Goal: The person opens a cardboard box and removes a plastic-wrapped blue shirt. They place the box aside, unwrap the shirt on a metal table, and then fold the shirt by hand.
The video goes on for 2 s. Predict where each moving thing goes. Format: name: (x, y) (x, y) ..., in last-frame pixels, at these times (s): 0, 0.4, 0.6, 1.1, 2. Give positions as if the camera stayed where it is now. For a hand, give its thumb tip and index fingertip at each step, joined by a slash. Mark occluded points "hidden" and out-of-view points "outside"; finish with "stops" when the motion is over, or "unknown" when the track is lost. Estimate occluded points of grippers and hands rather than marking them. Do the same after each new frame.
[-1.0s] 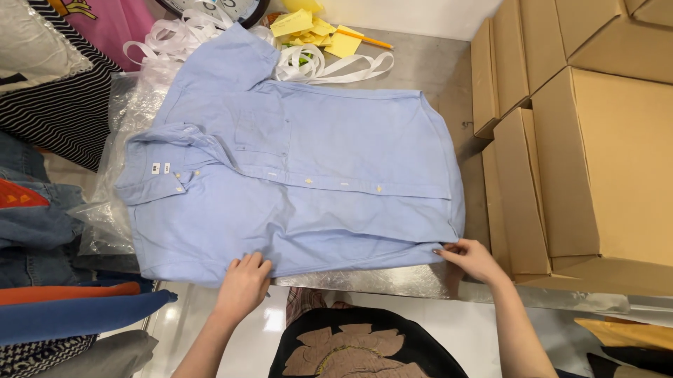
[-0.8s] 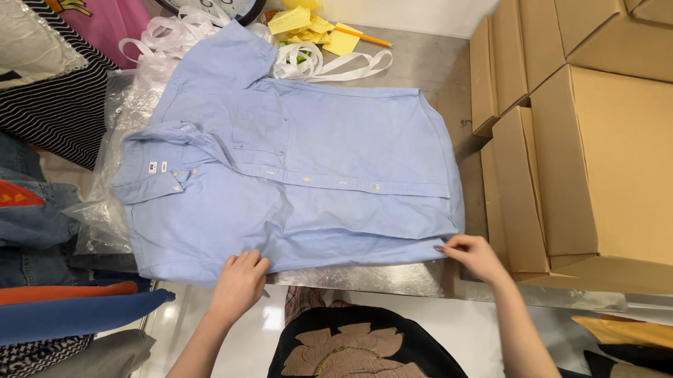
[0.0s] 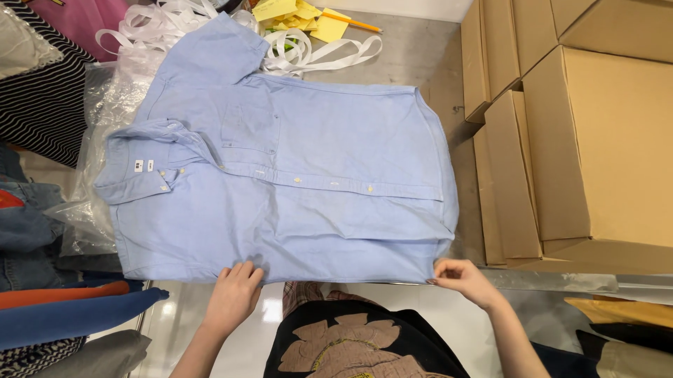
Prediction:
left hand: (254, 285)/(254, 283) (267, 284)/(261, 280) (258, 284)/(263, 282) (266, 276)/(275, 274) (269, 253)/(257, 253)
right hand: (430, 282)/(438, 284) (419, 261)/(438, 273) (435, 290)/(437, 295) (423, 260)/(451, 269) (429, 213)/(428, 228)

